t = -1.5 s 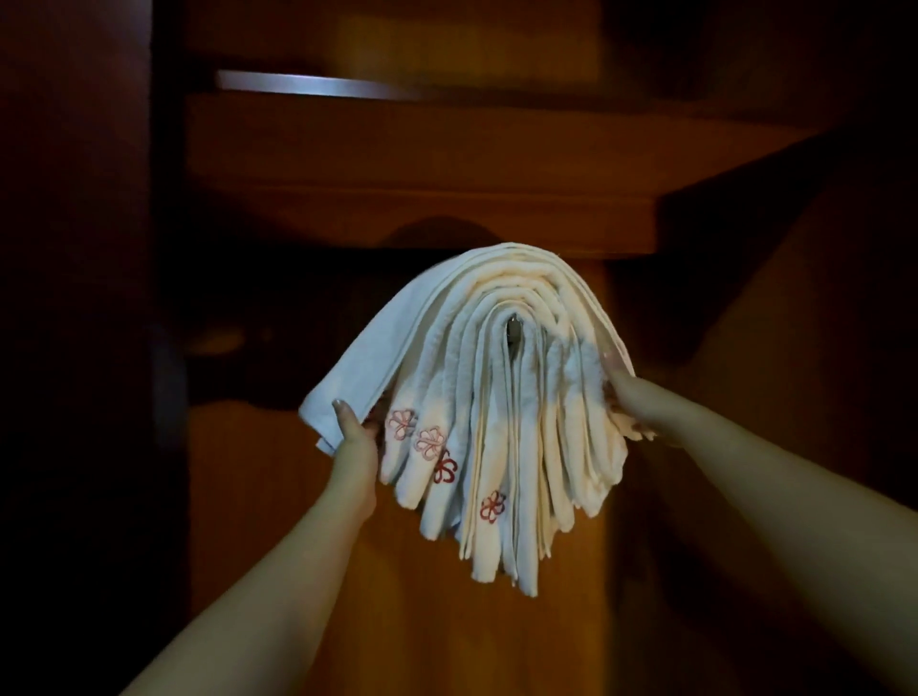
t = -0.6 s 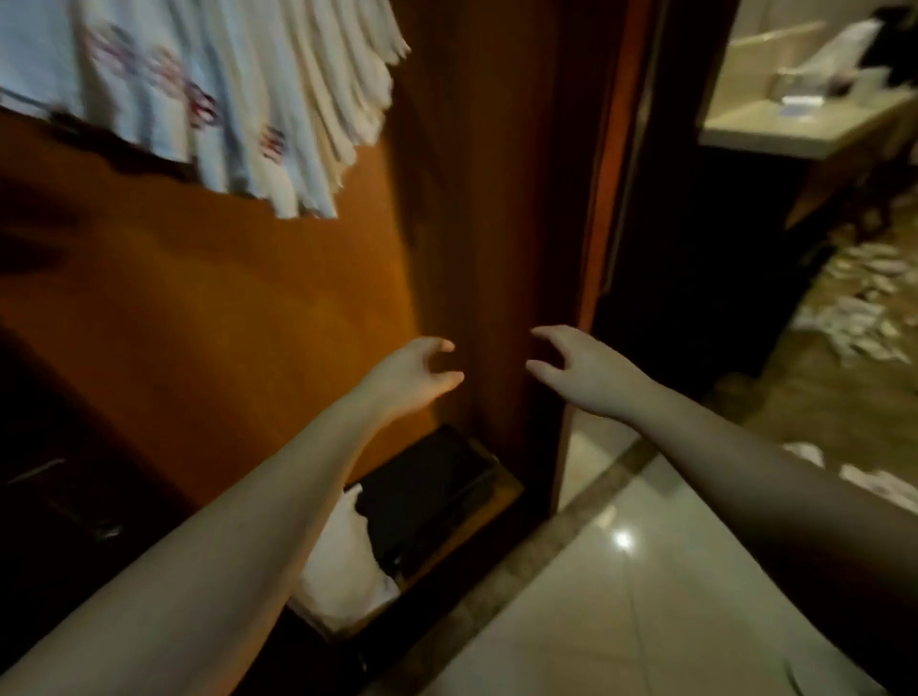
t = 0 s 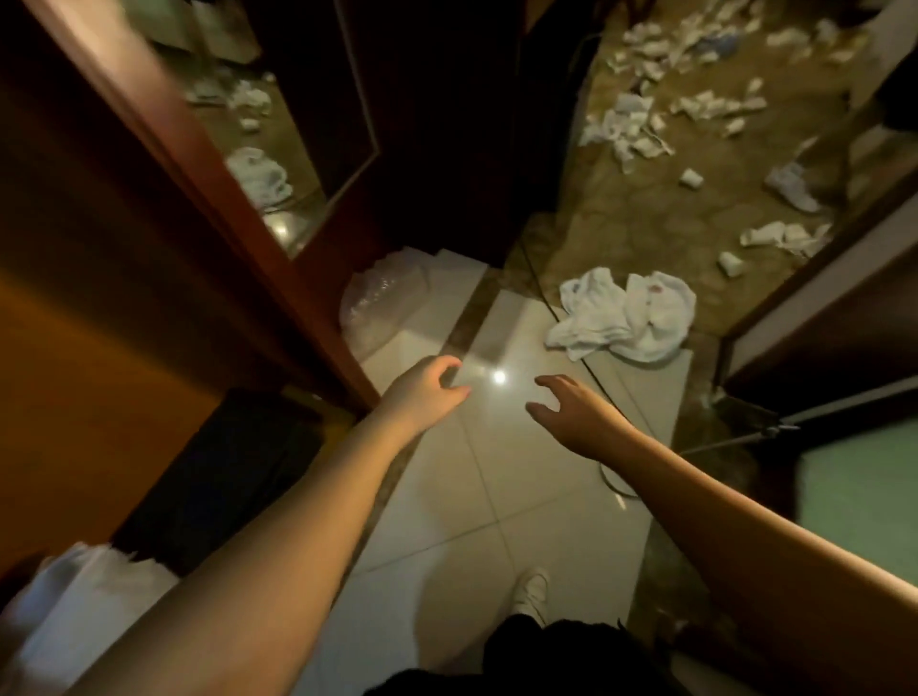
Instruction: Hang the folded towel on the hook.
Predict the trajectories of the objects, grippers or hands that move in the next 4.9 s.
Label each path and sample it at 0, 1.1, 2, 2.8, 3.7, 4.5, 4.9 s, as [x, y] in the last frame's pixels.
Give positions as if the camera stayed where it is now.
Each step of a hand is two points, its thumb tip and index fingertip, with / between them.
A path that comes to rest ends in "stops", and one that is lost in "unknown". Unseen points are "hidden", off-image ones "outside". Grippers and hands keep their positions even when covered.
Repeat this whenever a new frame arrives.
white towel with red flower: [602, 321] [602, 321] [598, 316] [593, 201] [601, 70] [501, 273] [300, 508]
left hand: [468, 386]/[458, 361] [553, 297]/[549, 300] [553, 322]/[554, 328] [598, 171]/[602, 175] outside [414, 319]/[391, 316] [150, 595]/[141, 596]
right hand: [528, 404]/[536, 379] [597, 312]/[599, 317] [573, 328]/[572, 327] [601, 174]/[604, 172] outside outside/[535, 34] [382, 171]/[366, 220]

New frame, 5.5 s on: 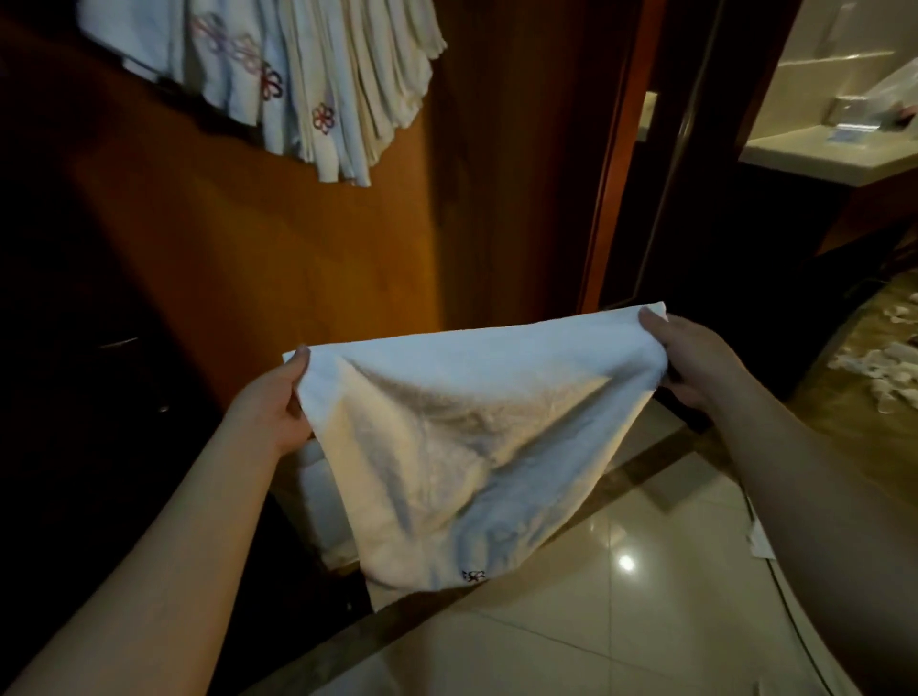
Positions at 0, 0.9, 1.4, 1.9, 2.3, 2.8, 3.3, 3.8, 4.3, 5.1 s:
white towel with red flower: [466, 438] [441, 525] [468, 514] [495, 509] [542, 487] [498, 405] [524, 408] [487, 385] [487, 449] [477, 452]
left hand: [316, 348]/[323, 360] [410, 412]/[440, 410] [420, 413]/[481, 400] [443, 375]/[461, 365] [434, 426]/[433, 427] [404, 302]/[395, 244] [413, 338]/[411, 327] [416, 240]/[443, 254] [430, 320]/[462, 333] [474, 444]/[488, 438]
right hand: [639, 309]/[631, 315] [460, 399]/[436, 391] [458, 451]/[466, 376] [521, 391]/[498, 364] [599, 317]/[574, 311] [617, 274]/[587, 279] [610, 249]/[580, 261] [625, 182]/[592, 197] [573, 350]/[530, 357] [474, 442]/[458, 446]

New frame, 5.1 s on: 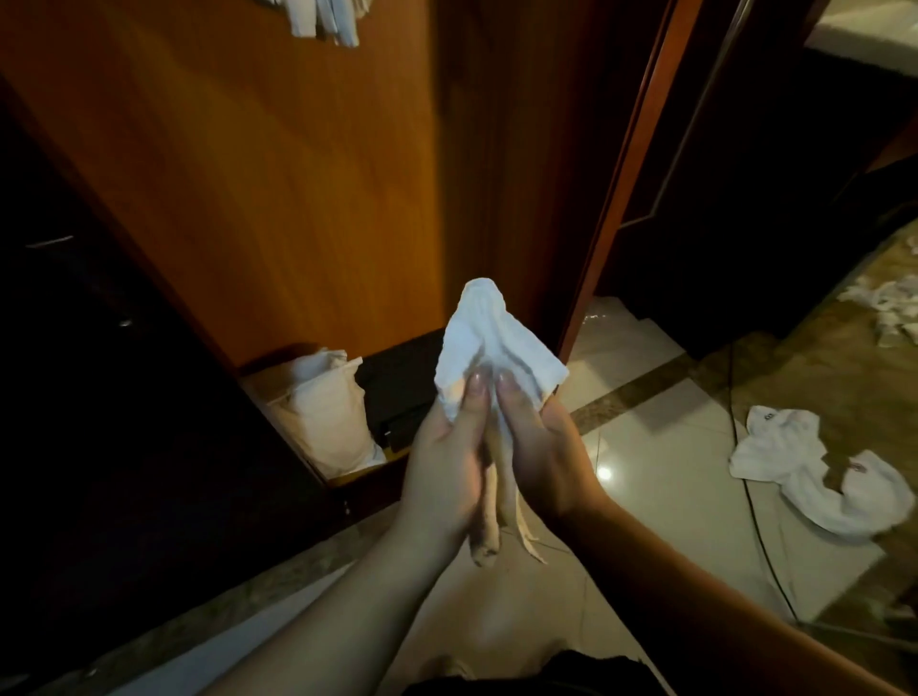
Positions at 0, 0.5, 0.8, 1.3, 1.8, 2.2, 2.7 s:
white towel with red flower: [493, 387] [496, 354] [509, 355] [535, 357] [516, 341] [504, 332] [498, 292]
right hand: [489, 376]/[469, 379] [466, 449]/[475, 377] unknown

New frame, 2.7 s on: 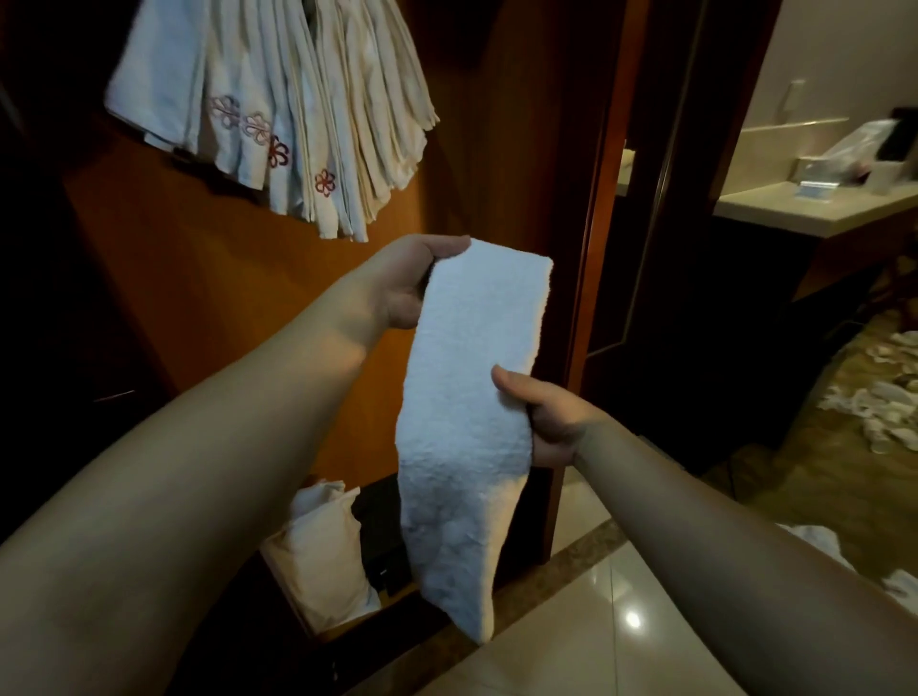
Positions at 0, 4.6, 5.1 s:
white towel with red flower: [466, 423] hidden outside

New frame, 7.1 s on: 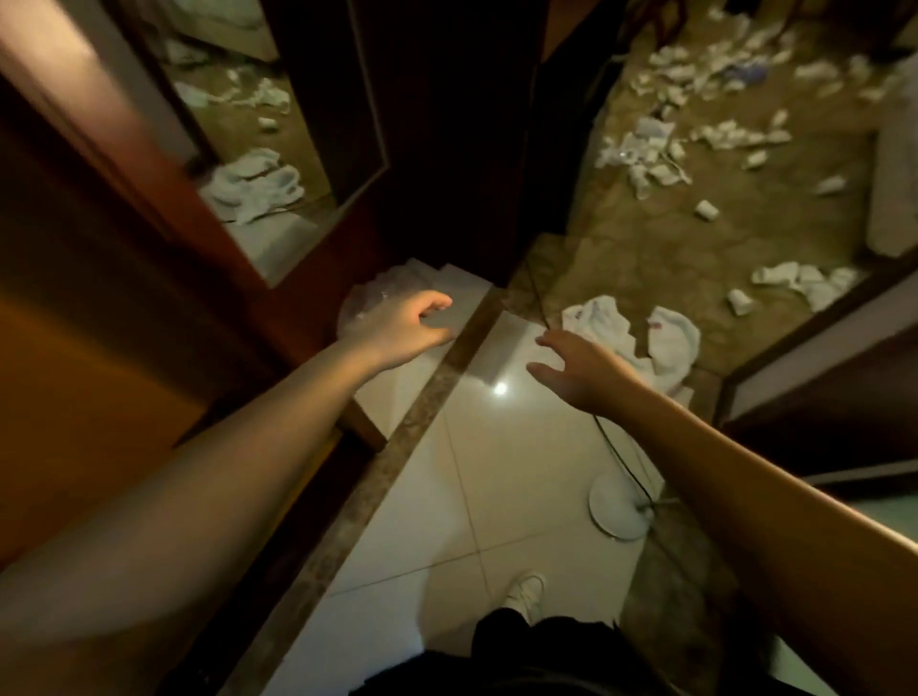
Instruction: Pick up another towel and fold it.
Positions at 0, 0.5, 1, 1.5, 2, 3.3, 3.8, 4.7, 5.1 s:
white towel with blue flower: [600, 324] [600, 324] [600, 324] [600, 324] [593, 337] [634, 164] [649, 75] [470, 259] [256, 512]
left hand: [456, 329]/[451, 296] [565, 300]/[562, 290] [566, 294]/[562, 295] [558, 342]/[554, 347] [570, 366]/[566, 371] [649, 95]/[652, 102] outside [356, 143]/[364, 158] outside
right hand: [528, 366]/[539, 340] [621, 341]/[630, 337] [614, 335]/[621, 346] [592, 359]/[595, 372] [582, 366]/[579, 375] [673, 101]/[677, 82] outside outside [77, 228]/[106, 268]

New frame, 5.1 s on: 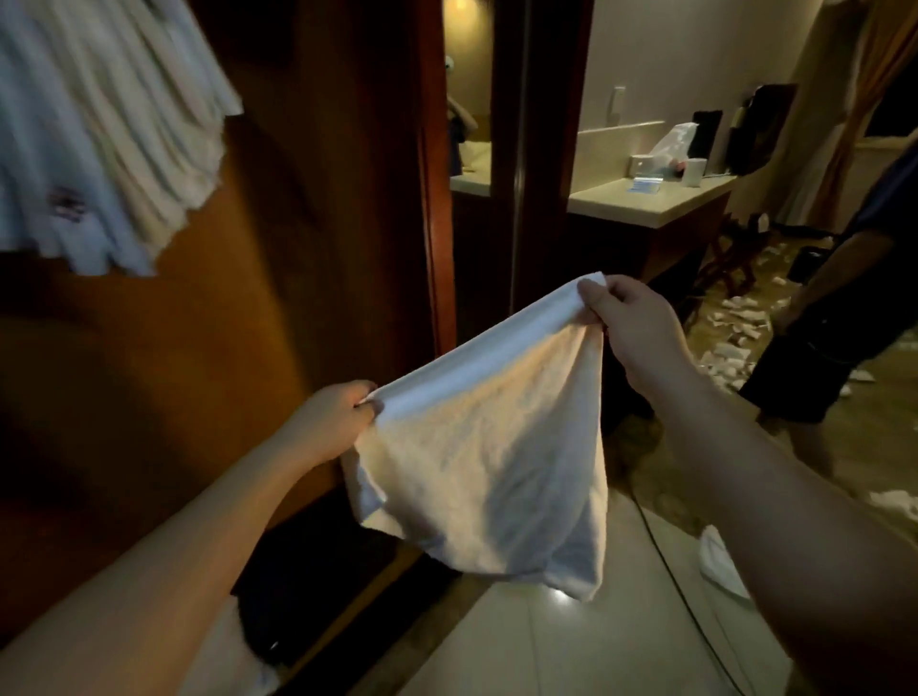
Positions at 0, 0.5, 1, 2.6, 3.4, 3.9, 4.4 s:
white towel with blue flower: [495, 452] [291, 540] outside outside [288, 690] [220, 644] [220, 678]
left hand: [383, 401]/[381, 413] [34, 501]/[31, 489] outside [87, 628]/[60, 581] [43, 665]/[39, 652] outside outside
right hand: [582, 277]/[574, 289] [462, 309]/[454, 323] [378, 432]/[352, 450] [144, 625]/[87, 614] [276, 541]/[300, 497] [295, 458]/[275, 459] [235, 463]/[206, 466]

